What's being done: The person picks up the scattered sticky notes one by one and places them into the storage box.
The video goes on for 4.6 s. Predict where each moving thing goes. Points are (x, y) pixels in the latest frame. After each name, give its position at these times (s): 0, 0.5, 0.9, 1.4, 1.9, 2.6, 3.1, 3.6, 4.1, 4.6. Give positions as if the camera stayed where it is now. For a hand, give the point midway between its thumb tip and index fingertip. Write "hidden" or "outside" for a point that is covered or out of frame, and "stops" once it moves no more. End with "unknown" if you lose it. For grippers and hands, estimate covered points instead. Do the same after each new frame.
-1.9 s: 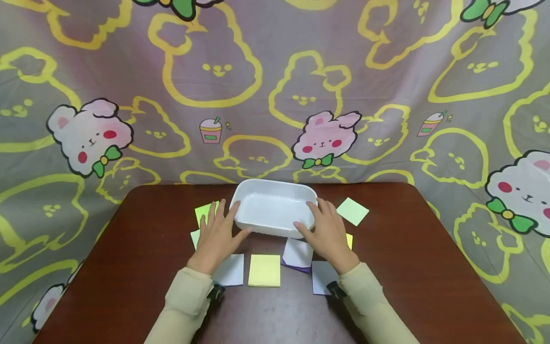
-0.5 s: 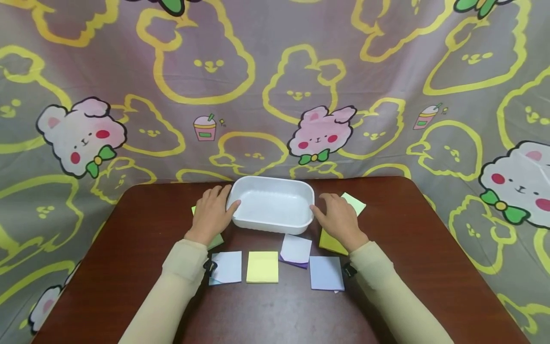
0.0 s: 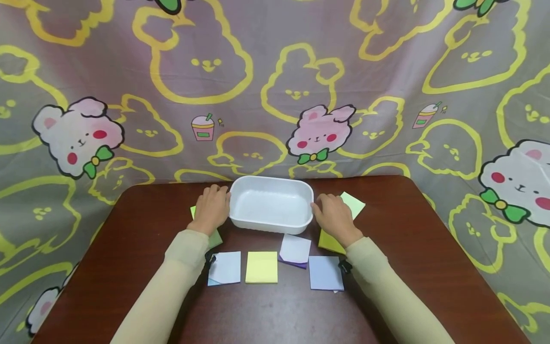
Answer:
left hand: (227, 191) (227, 198) (226, 199) (225, 199) (224, 203) (224, 207) (225, 208) (223, 209) (225, 208) (228, 203)

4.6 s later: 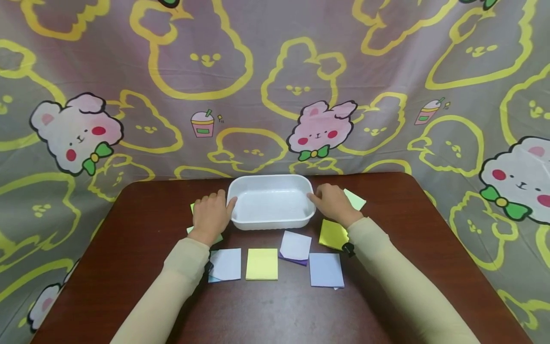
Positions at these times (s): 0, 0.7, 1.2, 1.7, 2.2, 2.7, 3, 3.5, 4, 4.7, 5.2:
left hand: (228, 200) (232, 199) (243, 203) (252, 209) (262, 214) (269, 216) (272, 218) (281, 220) (287, 224) (297, 224) (302, 226)
right hand: (313, 200) (310, 202) (310, 206) (315, 210) (320, 209) (326, 207) (329, 206) (339, 204) (349, 204) (353, 202) (354, 199)

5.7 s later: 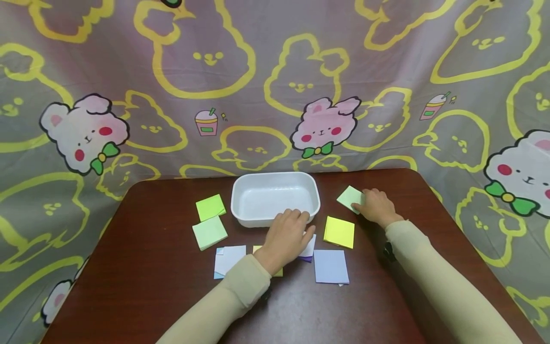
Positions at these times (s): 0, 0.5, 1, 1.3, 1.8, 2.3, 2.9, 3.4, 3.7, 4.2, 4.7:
pale green sticky note pad: (352, 199) (355, 199) (354, 198) (353, 199) (355, 200) (356, 198) (355, 200) (354, 202) (350, 201) (342, 204) (330, 201)
left hand: (310, 225) (309, 226) (309, 228) (312, 227) (313, 226) (315, 226) (314, 221) (312, 216) (309, 214) (306, 212) (299, 209)
right hand: (358, 199) (362, 202) (365, 196) (365, 194) (363, 194) (363, 194) (360, 194) (357, 193) (355, 193) (351, 195) (344, 195)

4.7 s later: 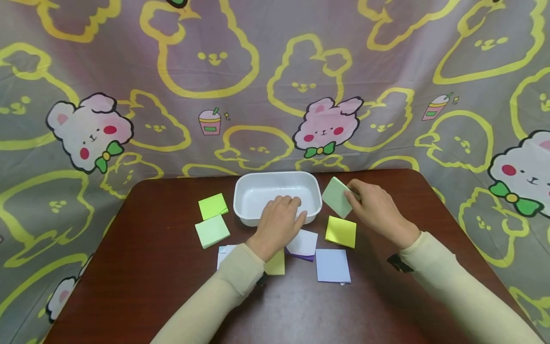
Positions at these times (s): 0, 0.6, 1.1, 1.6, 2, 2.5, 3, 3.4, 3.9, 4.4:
pale green sticky note pad: (338, 197) (328, 194) (322, 192) (313, 193) (307, 196) (303, 195) (298, 197) (294, 199) (292, 201) (291, 202)
left hand: (302, 209) (294, 208) (289, 208) (288, 208) (286, 207) (282, 205) (280, 203) (278, 203) stops
right hand: (346, 195) (335, 192) (329, 190) (318, 191) (312, 192) (309, 190) (303, 192) (297, 195) (294, 198) (295, 200)

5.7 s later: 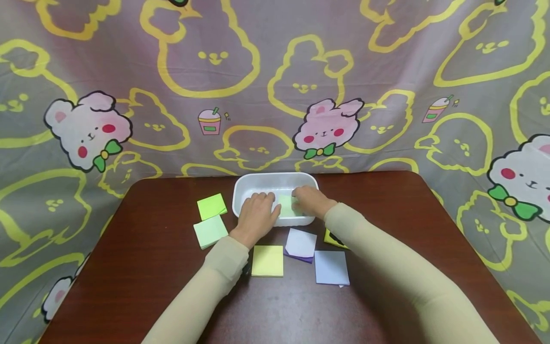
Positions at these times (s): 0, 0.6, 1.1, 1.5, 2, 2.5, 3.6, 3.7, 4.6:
left hand: (276, 204) (276, 205) (276, 204) (274, 203) (274, 202) (274, 203) (272, 206) (272, 206) (262, 209)
right hand: (294, 204) (290, 200) (288, 196) (287, 195) (285, 196) (284, 199) (283, 210) (283, 210) (276, 217)

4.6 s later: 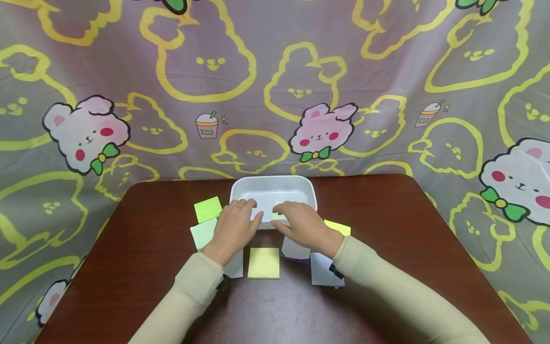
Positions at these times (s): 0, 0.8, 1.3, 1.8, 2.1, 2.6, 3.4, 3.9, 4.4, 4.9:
left hand: (258, 211) (242, 211) (235, 213) (223, 209) (218, 208) (208, 207) (202, 205) (200, 205) (201, 205) (204, 207)
right hand: (272, 219) (264, 220) (259, 223) (253, 225) (250, 228) (247, 228) (244, 229) (242, 229) stops

